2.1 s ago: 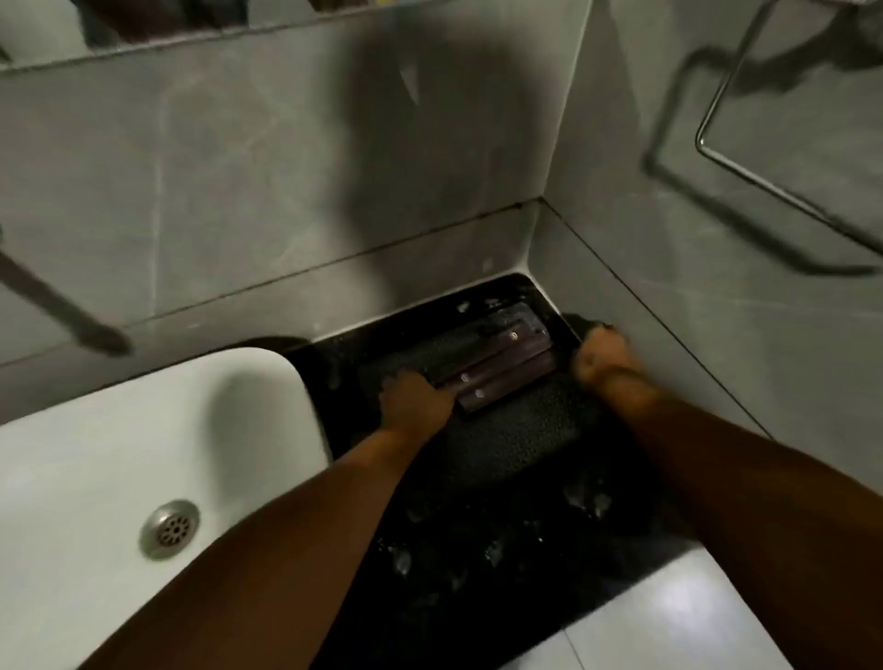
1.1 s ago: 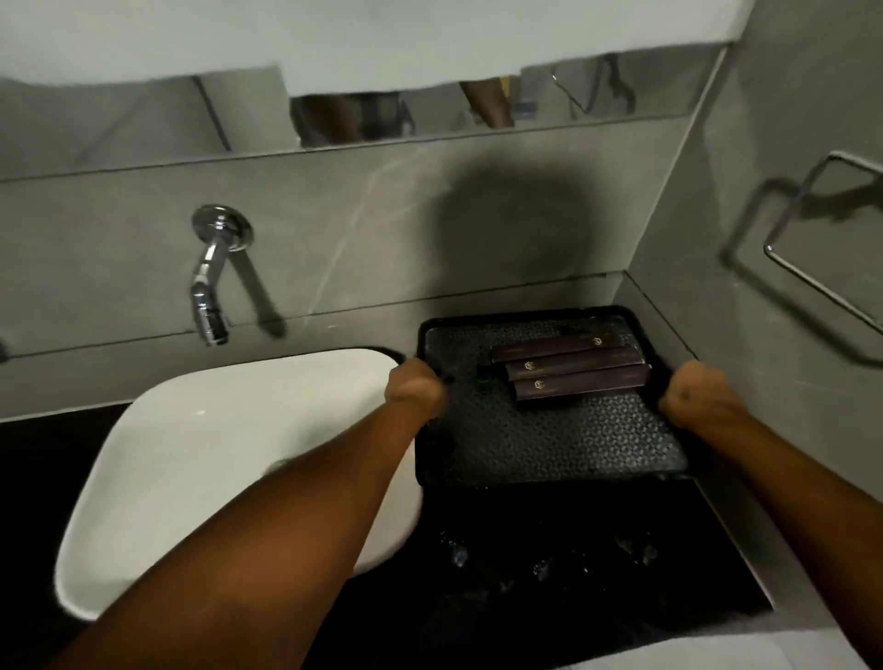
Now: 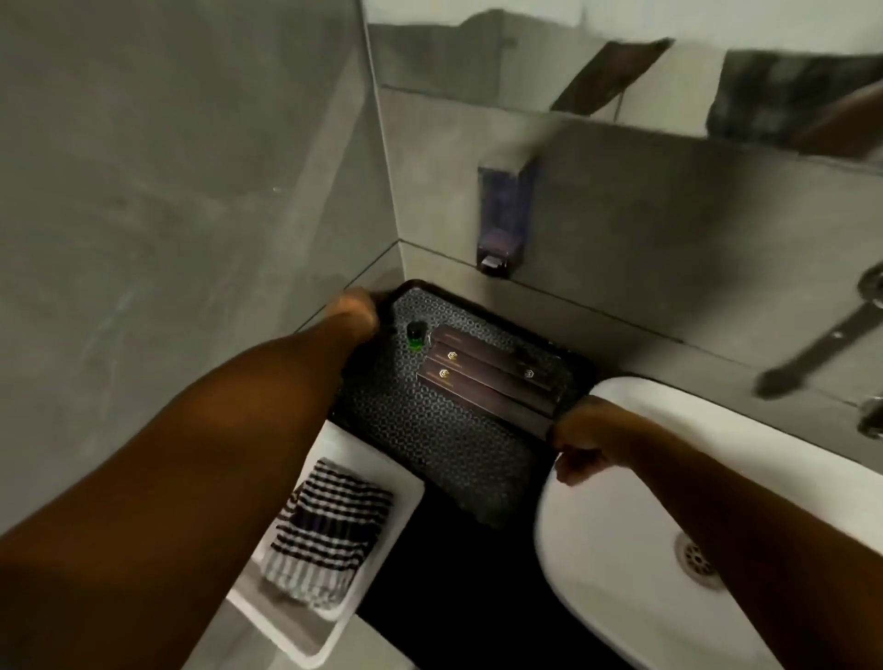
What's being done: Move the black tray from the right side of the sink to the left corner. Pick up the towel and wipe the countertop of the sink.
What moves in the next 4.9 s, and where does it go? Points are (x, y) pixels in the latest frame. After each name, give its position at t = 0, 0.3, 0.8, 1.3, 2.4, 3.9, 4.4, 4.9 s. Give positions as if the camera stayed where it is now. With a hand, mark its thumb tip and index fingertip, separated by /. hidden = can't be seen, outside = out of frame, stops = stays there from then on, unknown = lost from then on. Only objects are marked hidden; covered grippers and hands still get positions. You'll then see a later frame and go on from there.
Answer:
black tray with toiletries: (458, 401) (444, 393) (450, 398) (442, 387) (447, 370) stops
black-and-white checkered towel: (327, 532) (327, 532) (327, 532) (327, 532) (437, 468) hidden hidden hidden
left hand: (370, 318)/(363, 314) (376, 315)/(372, 311) (380, 334)/(378, 331) (355, 357)/(362, 346) (422, 455)/(443, 423) unknown
right hand: (560, 447)/(563, 457) (527, 417)/(536, 419) (518, 422)/(532, 424) (448, 416)/(454, 411) (458, 447)/(468, 448) unknown

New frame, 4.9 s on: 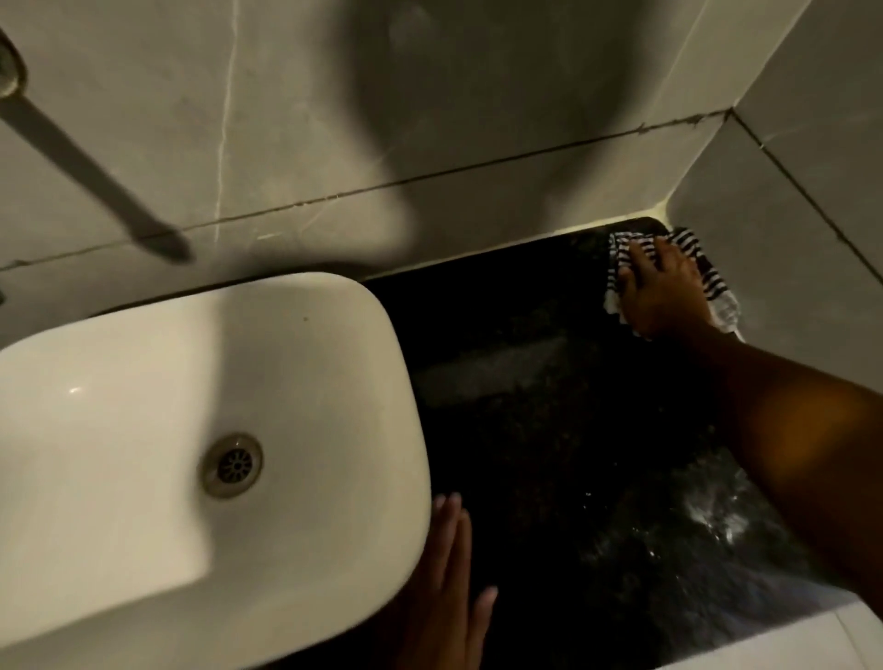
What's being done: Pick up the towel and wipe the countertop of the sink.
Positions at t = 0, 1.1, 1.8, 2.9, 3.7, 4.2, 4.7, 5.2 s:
black-and-white checkered towel: hidden (605, 535) (718, 563) (453, 646) outside outside (465, 617) (571, 544)

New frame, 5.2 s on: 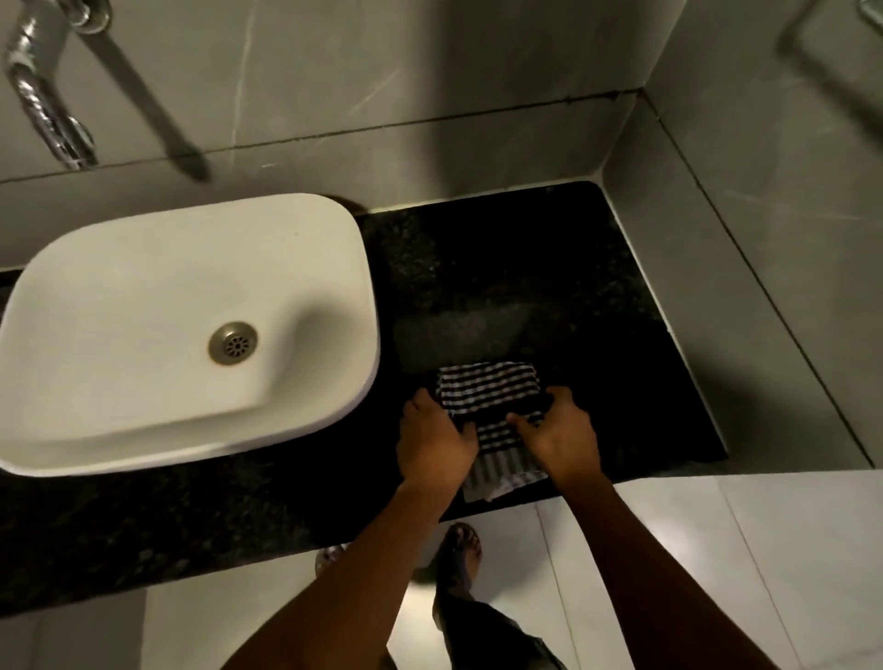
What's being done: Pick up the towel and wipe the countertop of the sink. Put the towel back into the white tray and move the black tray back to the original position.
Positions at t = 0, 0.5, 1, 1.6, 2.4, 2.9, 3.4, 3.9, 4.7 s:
black tray with toiletries: outside outside outside outside outside outside (171, 344) (539, 275) (521, 299)
black-and-white checkered towel: (493, 421) (493, 355) outside outside outside outside hidden hidden hidden
left hand: (471, 424)/(425, 397) (463, 351)/(460, 317) outside outside outside outside outside (403, 318)/(394, 315) (433, 322)/(412, 306)
right hand: (510, 415)/(544, 397) (504, 337)/(507, 317) outside outside outside/(13, 360) outside (314, 298)/(327, 289) (681, 260)/(676, 260) (601, 299)/(620, 287)

